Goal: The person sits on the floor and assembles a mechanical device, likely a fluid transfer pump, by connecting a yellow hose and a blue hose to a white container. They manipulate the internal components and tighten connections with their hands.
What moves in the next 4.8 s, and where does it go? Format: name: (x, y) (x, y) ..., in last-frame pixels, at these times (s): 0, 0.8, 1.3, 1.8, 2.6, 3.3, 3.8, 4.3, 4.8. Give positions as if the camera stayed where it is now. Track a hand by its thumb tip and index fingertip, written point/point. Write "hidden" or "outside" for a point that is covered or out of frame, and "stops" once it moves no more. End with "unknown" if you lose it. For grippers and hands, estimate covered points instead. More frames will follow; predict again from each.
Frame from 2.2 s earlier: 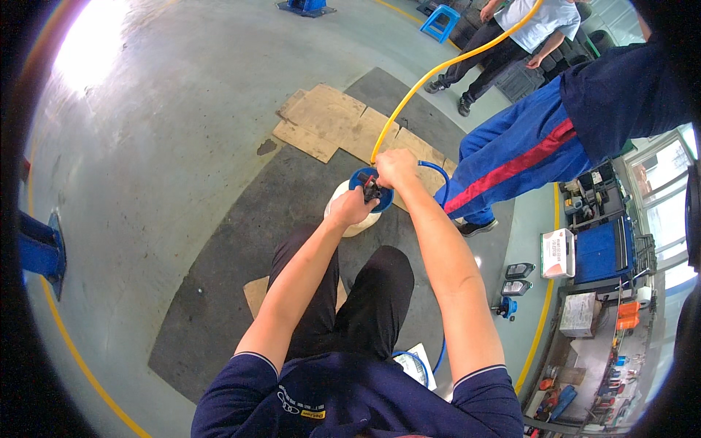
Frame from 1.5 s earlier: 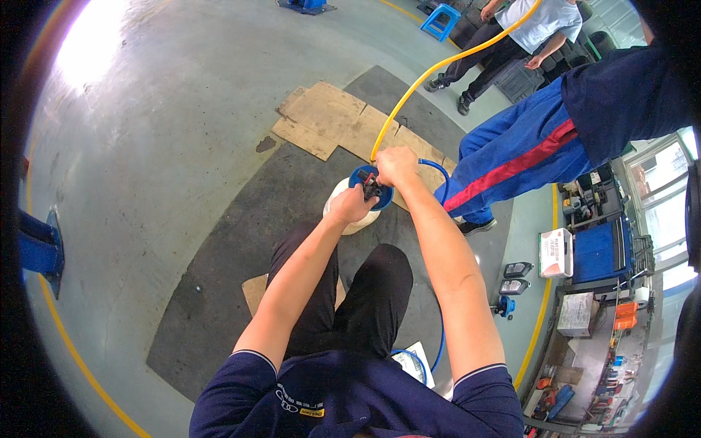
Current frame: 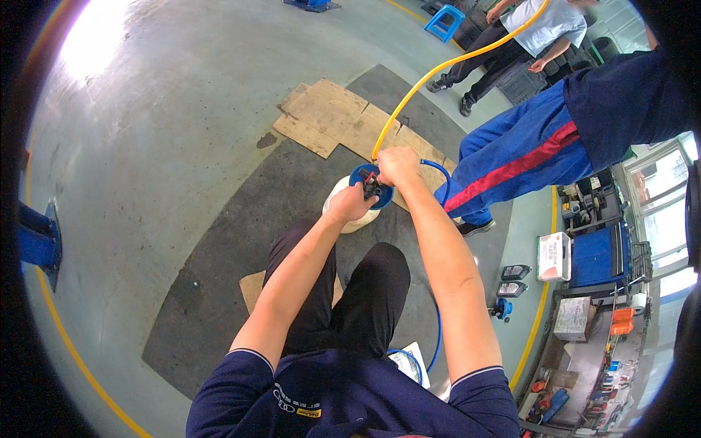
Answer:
left hand: (378, 200)/(359, 196) (377, 200)/(358, 194) (378, 200)/(358, 194) (377, 200)/(357, 195) (377, 201)/(357, 196) (376, 202)/(358, 196) (376, 202)/(358, 196) (372, 194)/(353, 191) (364, 193)/(347, 192)
right hand: (389, 179)/(390, 170) (386, 178)/(390, 170) (390, 176)/(390, 169) (390, 177)/(389, 169) (387, 178)/(390, 169) (390, 177)/(390, 169) (391, 176)/(390, 169) (376, 162)/(376, 160) (363, 160)/(359, 159)

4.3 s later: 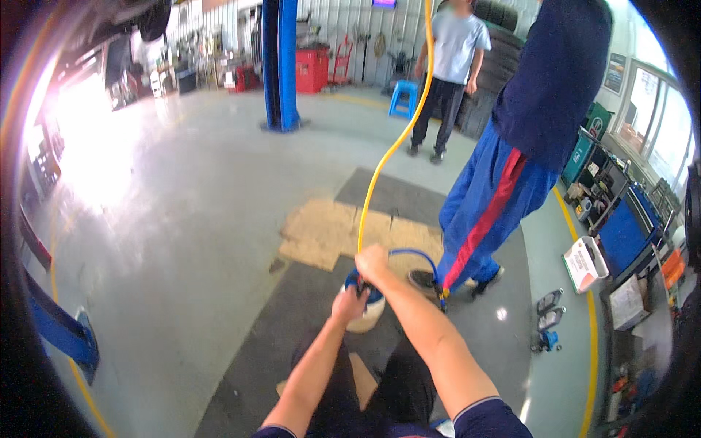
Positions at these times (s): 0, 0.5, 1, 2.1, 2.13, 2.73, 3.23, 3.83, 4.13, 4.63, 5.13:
small gray rag: hidden hidden hidden (354, 307) (354, 307) (334, 269) (344, 275) stops
left hand: (368, 293)/(354, 295) (362, 294)/(349, 297) (360, 295)/(348, 298) (375, 297)/(360, 292) (374, 295)/(358, 291) (337, 268)/(336, 256) (347, 283)/(352, 269) (352, 279)/(352, 270) (355, 276)/(355, 266) (354, 278)/(354, 268) (347, 278)/(351, 267)
right hand: (364, 265)/(364, 263) (352, 267)/(350, 267) (348, 270)/(347, 270) (398, 267)/(399, 262) (400, 268)/(401, 264) (373, 278)/(368, 268) (366, 267)/(359, 270) (368, 272)/(363, 266) stops

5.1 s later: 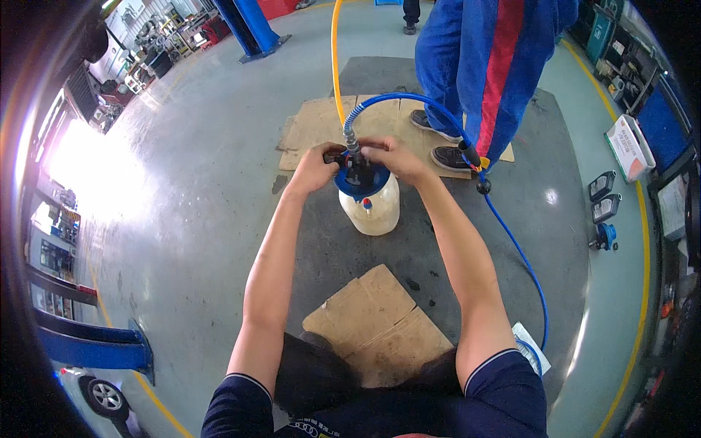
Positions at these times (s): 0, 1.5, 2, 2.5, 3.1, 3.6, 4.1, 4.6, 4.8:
small gray rag: (330, 157) (325, 157) (342, 203) (343, 201) (349, 239) (388, 237) (395, 195) (381, 209) (382, 228)
left hand: (337, 166)/(341, 151) (329, 165)/(333, 149) (340, 201)/(341, 190) (352, 200)/(347, 196) (350, 239)/(347, 236) (383, 228)/(378, 227) (369, 212)/(363, 210) stops
right hand: (365, 149)/(357, 141) (361, 204)/(369, 198) (378, 209)/(381, 199) (390, 196)/(392, 175) (387, 196)/(390, 174) (388, 231)/(387, 226) (389, 196)/(392, 188) (383, 216)/(381, 210) (386, 236)/(383, 230)

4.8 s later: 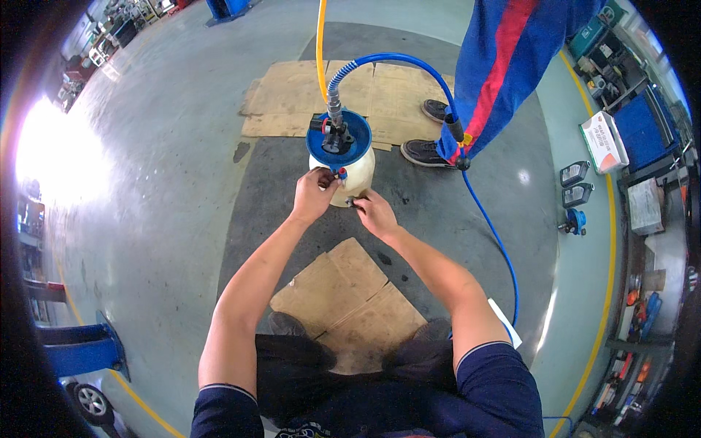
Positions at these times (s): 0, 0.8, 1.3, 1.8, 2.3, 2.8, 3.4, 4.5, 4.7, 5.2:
small gray rag: (355, 200) (351, 204) (360, 194) (358, 196) (357, 181) (363, 191) (363, 189) (369, 177) (377, 180) (377, 172)
right hand: (358, 210)/(356, 203) (353, 204)/(355, 201) (358, 193)/(363, 189) (353, 192)/(360, 189) (357, 182)/(361, 180) (361, 189)/(367, 185) (366, 186)/(367, 185) (369, 174)/(371, 170) (374, 175)/(376, 174) (377, 167)/(378, 166)

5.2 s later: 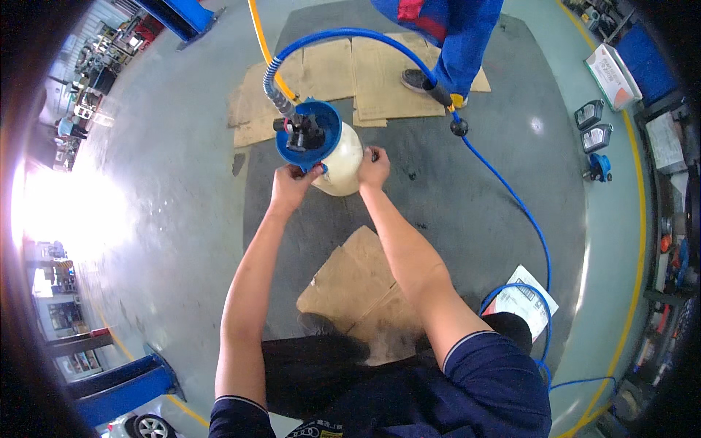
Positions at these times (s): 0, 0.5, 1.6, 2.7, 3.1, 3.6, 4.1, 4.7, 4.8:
white pump container with blue top: (322, 147) (319, 150) (332, 162) (325, 168) (324, 160) (338, 165) (318, 157) (317, 169) (317, 169)
small gray rag: (371, 154) (359, 162) hidden hidden hidden hidden hidden (295, 148) (250, 95)
left hand: (320, 167)/(315, 168) (318, 177)/(312, 176) (259, 130)/(266, 132) (244, 127)/(250, 133) (247, 128)/(244, 139) (296, 123)/(286, 129) (312, 126)/(295, 124) (247, 126)/(255, 118) (212, 111)/(235, 96)
right hand: (369, 149)/(371, 148) (358, 160)/(360, 155) (293, 175)/(321, 158) (281, 174)/(309, 152) (290, 165)/(319, 147) (315, 163)/(337, 153) (322, 155)/(343, 145) (261, 138)/(273, 136) (216, 86)/(234, 88)

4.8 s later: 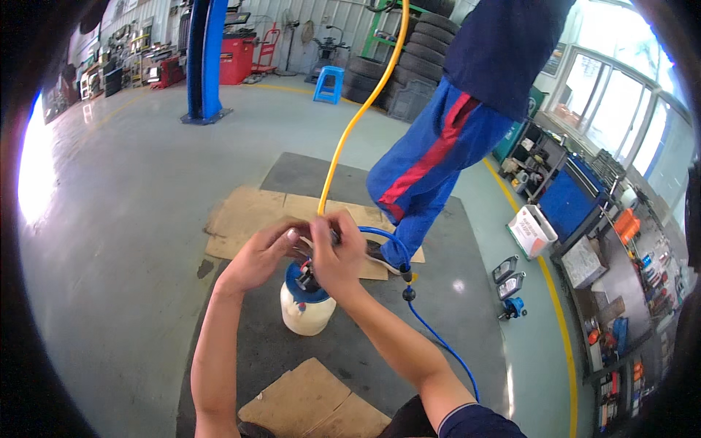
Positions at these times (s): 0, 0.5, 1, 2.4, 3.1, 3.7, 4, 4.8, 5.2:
small gray rag: (332, 238) (250, 293) (287, 307) (286, 279) (289, 284) (292, 291) (282, 304) (282, 282) (308, 302)
left hand: (300, 233)/(308, 229) (246, 296)/(241, 289) (290, 308)/(288, 307) (279, 277)/(294, 274) (311, 325)/(288, 322) (304, 305)/(290, 288) (275, 306)/(287, 299) (276, 290)/(286, 279) (318, 313)/(312, 298)
right hand: (314, 220)/(319, 227) (292, 249)/(301, 233) (317, 266)/(321, 254) (311, 261)/(323, 252) (310, 259)/(318, 249) (311, 259)/(320, 249) (315, 257)/(320, 255) (313, 272)/(328, 254) (345, 270)/(345, 254)

